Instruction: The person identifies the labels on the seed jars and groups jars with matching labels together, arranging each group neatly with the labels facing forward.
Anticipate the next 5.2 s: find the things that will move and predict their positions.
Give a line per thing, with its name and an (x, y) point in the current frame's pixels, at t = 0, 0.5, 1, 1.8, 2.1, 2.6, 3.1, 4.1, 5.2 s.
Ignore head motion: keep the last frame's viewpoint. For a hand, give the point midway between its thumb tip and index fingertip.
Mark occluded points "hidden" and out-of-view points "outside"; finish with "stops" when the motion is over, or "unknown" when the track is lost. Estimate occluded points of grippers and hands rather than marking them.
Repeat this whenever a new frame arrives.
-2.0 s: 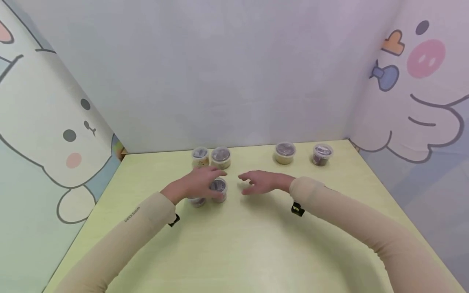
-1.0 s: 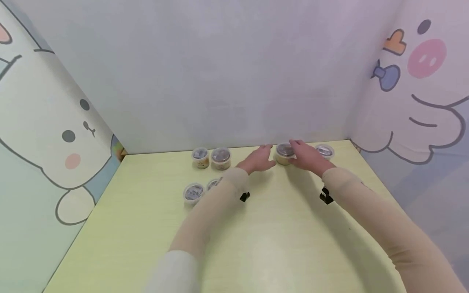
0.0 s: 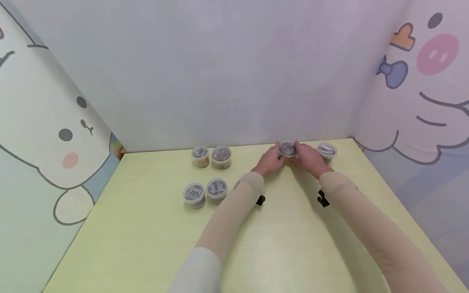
seed jar with yellow label: (288, 152) (289, 153) (288, 152) (282, 149) (274, 149) (261, 160) (251, 166) (246, 172) (247, 172)
left hand: (284, 149) (284, 149) (284, 149) (277, 146) (265, 147) (251, 158) (245, 170) (239, 180) (242, 180)
right hand: (294, 152) (295, 151) (294, 151) (289, 149) (281, 148) (268, 158) (261, 170) (255, 175) (254, 171)

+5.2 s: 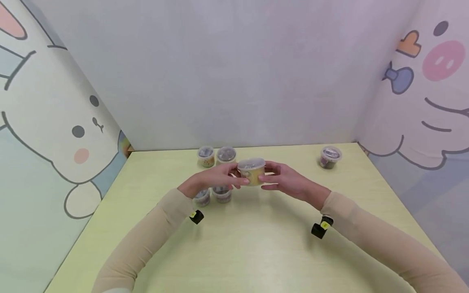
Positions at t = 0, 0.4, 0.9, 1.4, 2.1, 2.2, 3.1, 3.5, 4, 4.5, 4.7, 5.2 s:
seed jar with yellow label: (252, 172) (253, 171) (252, 172) (252, 173) (252, 173) (252, 172) (250, 170) (247, 164) (243, 155) (245, 153) (247, 153) (247, 157)
left hand: (247, 180) (244, 177) (244, 178) (245, 178) (245, 178) (244, 178) (243, 177) (241, 170) (241, 158) stops
right hand: (259, 171) (261, 170) (260, 171) (260, 170) (260, 167) (259, 167) (257, 164) (253, 158) (248, 149) (250, 148) (253, 149) (254, 151)

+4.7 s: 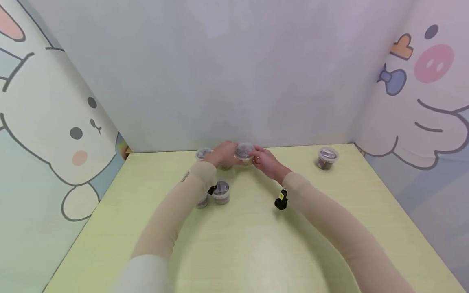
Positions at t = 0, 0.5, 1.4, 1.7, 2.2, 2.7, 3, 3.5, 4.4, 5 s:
left hand: (242, 158) (242, 158) (242, 160) (242, 159) (242, 158) (250, 158) (270, 157) (312, 156) (327, 165) (327, 167)
right hand: (251, 150) (252, 152) (250, 153) (250, 152) (252, 153) (269, 153) (297, 150) (332, 143) (340, 150) (339, 151)

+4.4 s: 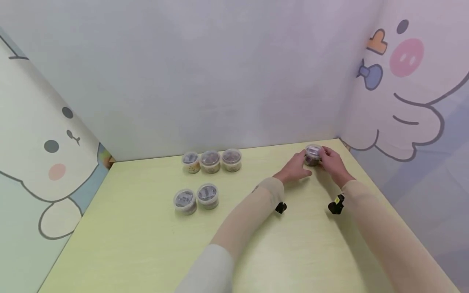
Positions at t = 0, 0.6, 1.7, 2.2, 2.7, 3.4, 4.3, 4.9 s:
seed jar with purple label: (313, 155) (312, 155) (287, 154) (270, 160) (248, 166) (230, 168) (229, 172) (232, 172)
left hand: (313, 162) (313, 164) (285, 154) (266, 158) (243, 165) (222, 168) stops
right hand: (325, 147) (324, 148) (298, 154) (280, 158) (259, 164) (242, 167) stops

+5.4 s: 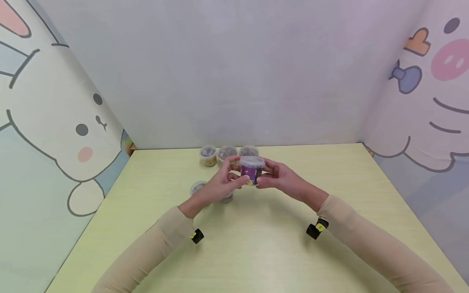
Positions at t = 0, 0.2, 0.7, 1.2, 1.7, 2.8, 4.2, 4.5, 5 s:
seed jar with purple label: (251, 170) (251, 170) (252, 167) (250, 169) (248, 170) (251, 170) (251, 172) (250, 178) (248, 186)
left hand: (244, 168) (244, 168) (242, 167) (244, 169) (243, 170) (243, 170) (245, 173) (247, 178) (244, 185)
right hand: (256, 170) (256, 170) (259, 168) (257, 167) (256, 169) (259, 166) (258, 168) (255, 175) (253, 181)

